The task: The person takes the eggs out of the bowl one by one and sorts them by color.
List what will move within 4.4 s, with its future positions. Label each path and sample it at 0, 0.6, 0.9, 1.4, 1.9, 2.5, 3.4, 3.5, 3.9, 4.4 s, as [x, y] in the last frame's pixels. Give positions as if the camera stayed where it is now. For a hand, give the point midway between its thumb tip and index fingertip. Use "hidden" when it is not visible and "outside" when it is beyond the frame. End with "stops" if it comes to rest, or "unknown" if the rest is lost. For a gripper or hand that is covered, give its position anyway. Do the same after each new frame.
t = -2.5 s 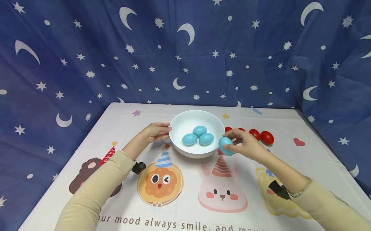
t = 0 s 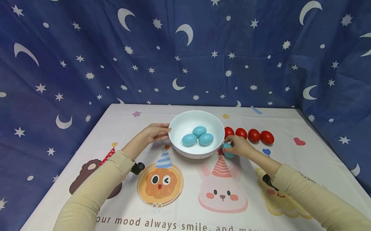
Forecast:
right hand: [223, 146] [224, 145] [224, 144] [225, 138] [223, 129] [206, 129] [203, 135] [203, 136] [202, 140] [201, 142]

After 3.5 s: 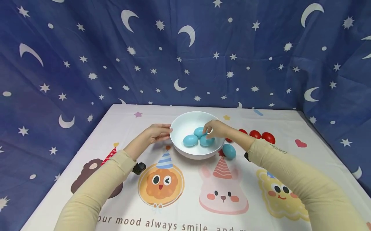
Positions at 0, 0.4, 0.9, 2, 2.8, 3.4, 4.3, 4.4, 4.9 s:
light blue egg: [207, 141] [206, 142] [205, 142] [205, 141] [204, 138] [206, 135] [216, 137] [217, 137] [225, 138]
right hand: [204, 136] [203, 141] [202, 143] [202, 140] [200, 138] [203, 134] [214, 136] [215, 136] [222, 137]

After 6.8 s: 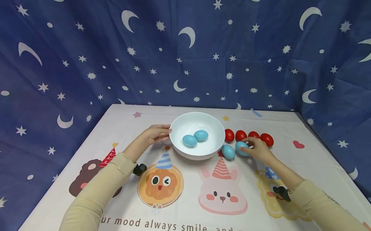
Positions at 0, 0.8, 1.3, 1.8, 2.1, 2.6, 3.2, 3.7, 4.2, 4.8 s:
right hand: [240, 145] [238, 148] [238, 149] [241, 146] [243, 144] [241, 142] [236, 138] [228, 133] [216, 130] [206, 131]

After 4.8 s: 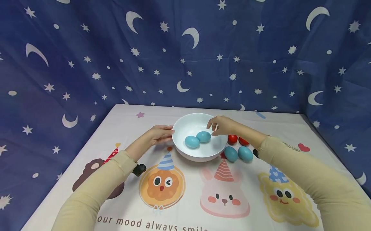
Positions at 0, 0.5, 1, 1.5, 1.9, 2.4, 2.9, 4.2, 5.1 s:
light blue egg: [203, 137] [203, 137] [203, 137] [203, 137] [203, 136] [205, 134] [206, 135] [212, 134] [226, 136]
right hand: [209, 132] [203, 133] [200, 135] [199, 136] [200, 135] [201, 133] [202, 134] [209, 133] [223, 136]

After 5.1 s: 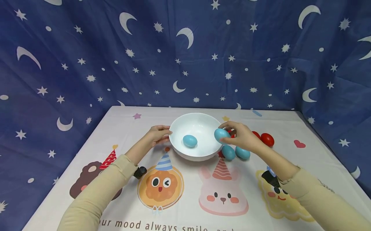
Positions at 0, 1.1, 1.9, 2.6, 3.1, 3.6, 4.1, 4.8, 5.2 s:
light blue egg: [222, 135] [245, 139] [256, 146] [256, 152] stops
right hand: [220, 135] [242, 138] [253, 144] [251, 151] [252, 151] [253, 148] [255, 144] [251, 134] [240, 131]

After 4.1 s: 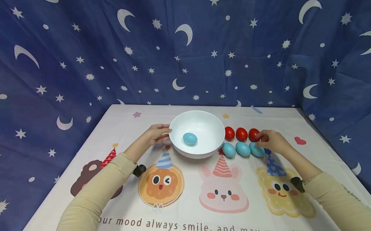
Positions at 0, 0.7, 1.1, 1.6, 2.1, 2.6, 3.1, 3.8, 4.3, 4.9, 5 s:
right hand: [255, 141] [251, 131] [240, 129] [222, 132] [211, 130] [202, 132] [192, 134] [185, 136] [189, 144] stops

